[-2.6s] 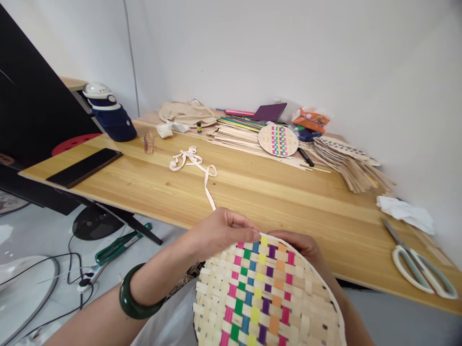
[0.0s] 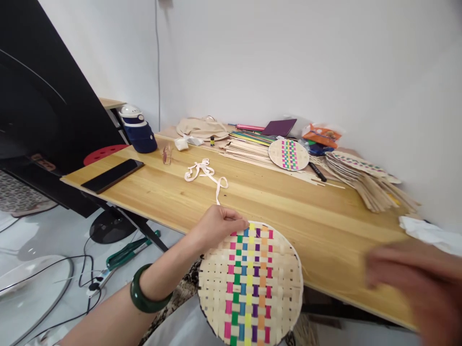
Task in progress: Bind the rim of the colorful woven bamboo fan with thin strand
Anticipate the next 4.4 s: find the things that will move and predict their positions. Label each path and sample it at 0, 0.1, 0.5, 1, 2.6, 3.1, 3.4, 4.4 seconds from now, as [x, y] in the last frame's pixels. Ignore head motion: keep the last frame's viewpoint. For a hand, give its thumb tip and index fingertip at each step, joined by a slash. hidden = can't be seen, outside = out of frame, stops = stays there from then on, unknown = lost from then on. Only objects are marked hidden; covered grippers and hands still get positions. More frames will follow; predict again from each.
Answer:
round woven bamboo fan with colorful stripes: [250, 284] [252, 284] [253, 288] [253, 287] [247, 269] [245, 281] [245, 286] [255, 279]
left hand: [250, 224]/[246, 234] [253, 226]/[250, 234] [260, 229]/[256, 236] [259, 231]/[259, 238] [247, 218]/[245, 222] [257, 237]/[257, 241] [258, 242]/[258, 246] [246, 214]/[241, 219]

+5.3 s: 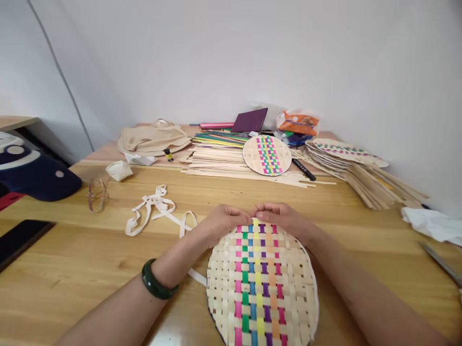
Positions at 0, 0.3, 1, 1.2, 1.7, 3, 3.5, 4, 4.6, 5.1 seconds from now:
round woven bamboo fan with colorful stripes: [261, 285] [261, 276] [264, 268] [262, 268] [260, 264] [255, 271] [254, 271] [255, 273] [254, 274] [254, 268]
long white binding ribbon: [167, 215] [172, 211] [171, 211] [167, 206] [166, 206] [171, 209] [168, 209] [169, 211] [168, 210] [163, 210]
left hand: [256, 219]/[253, 225] [255, 220]/[253, 225] [234, 196]/[234, 206] [228, 200]/[228, 205] [225, 219]/[225, 223] [246, 208]/[245, 215] [245, 207]/[245, 213] [246, 213]/[244, 218] stops
right hand: [255, 215]/[254, 219] [257, 225]/[258, 229] [263, 216]/[267, 220] [262, 214]/[267, 218] [263, 213]/[268, 216] [256, 219]/[263, 225] [255, 220]/[261, 227] [253, 222]/[261, 228] [254, 223]/[261, 229] [258, 213]/[262, 222]

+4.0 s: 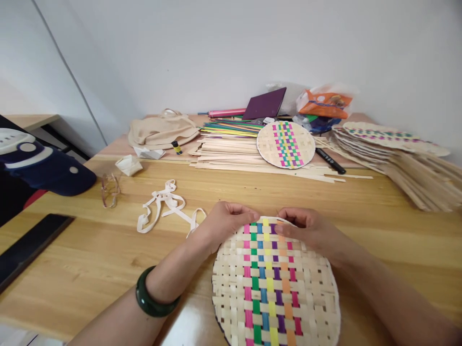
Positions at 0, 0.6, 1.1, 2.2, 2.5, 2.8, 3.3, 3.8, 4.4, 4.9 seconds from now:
round woven bamboo fan with colorful stripes: [274, 286] [273, 287] [273, 280] [283, 293] [283, 288] [283, 283] [285, 283] [287, 283] [286, 286] [288, 292]
long white binding ribbon: [176, 210] [176, 210] [170, 209] [166, 210] [173, 211] stops
left hand: [263, 215]/[260, 219] [262, 219]/[260, 224] [261, 217]/[259, 223] [263, 217]/[261, 221] [268, 222]/[267, 227] [266, 220]/[267, 224] [266, 219]/[266, 224] [264, 220]/[265, 224] [266, 220]/[266, 223] [269, 225]/[270, 229]
right hand: [271, 226]/[280, 232] [273, 227]/[280, 233] [277, 215]/[281, 224] unknown

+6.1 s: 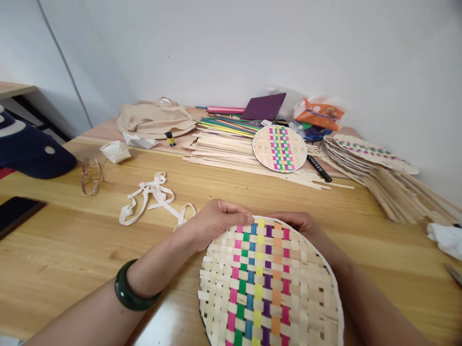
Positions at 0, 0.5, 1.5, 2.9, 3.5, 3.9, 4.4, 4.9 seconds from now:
round woven bamboo fan with colorful stripes: [269, 287] [282, 290] [269, 291] hidden hidden hidden hidden hidden
long white binding ribbon: [165, 204] [164, 204] [163, 205] [78, 312] [56, 338] outside [55, 343] hidden
left hand: [257, 221]/[256, 224] [259, 222]/[260, 226] [260, 223]/[257, 225] outside outside unknown
right hand: [267, 239]/[257, 225] [268, 235]/[261, 230] [280, 206]/[273, 205] unknown

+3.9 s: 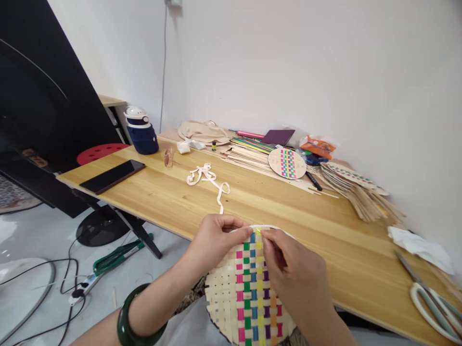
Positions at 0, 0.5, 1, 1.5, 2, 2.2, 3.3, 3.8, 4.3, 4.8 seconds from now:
round woven bamboo fan with colorful stripes: [251, 288] [249, 275] [259, 289] [262, 301] [274, 308] [277, 313] [276, 309] [277, 309] [277, 309] [282, 317]
needle with thin thread: hidden [266, 237] [256, 225] [273, 221] hidden hidden hidden hidden hidden hidden
left hand: [255, 231]/[253, 237] [254, 232]/[257, 237] [259, 235]/[258, 240] [258, 239]/[255, 241] [259, 239]/[255, 243] [268, 246]/[261, 250] [269, 251]/[264, 254] [268, 250]/[265, 253] [267, 251]/[266, 254] [271, 254]/[270, 257]
right hand: [272, 239]/[262, 241] [268, 239]/[266, 249] [285, 221]/[280, 230] [295, 194]/[294, 197] [358, 234]/[366, 241] [323, 229]/[320, 227] unknown

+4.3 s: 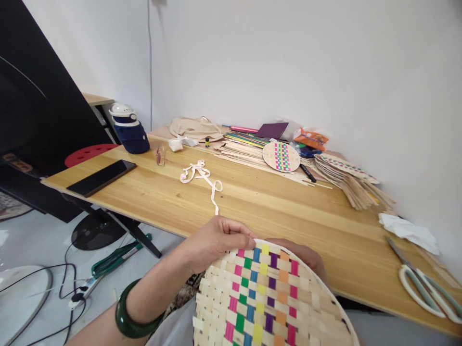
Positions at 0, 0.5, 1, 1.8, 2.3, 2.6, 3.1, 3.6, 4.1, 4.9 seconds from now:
left hand: [260, 245]/[260, 248] [264, 247]/[264, 250] [266, 246]/[262, 246] [264, 242]/[262, 246] [264, 246]/[261, 248] [266, 247]/[263, 250] [266, 248]/[265, 251] [267, 249]/[267, 241] [267, 244]/[262, 249] [266, 250]/[261, 253]

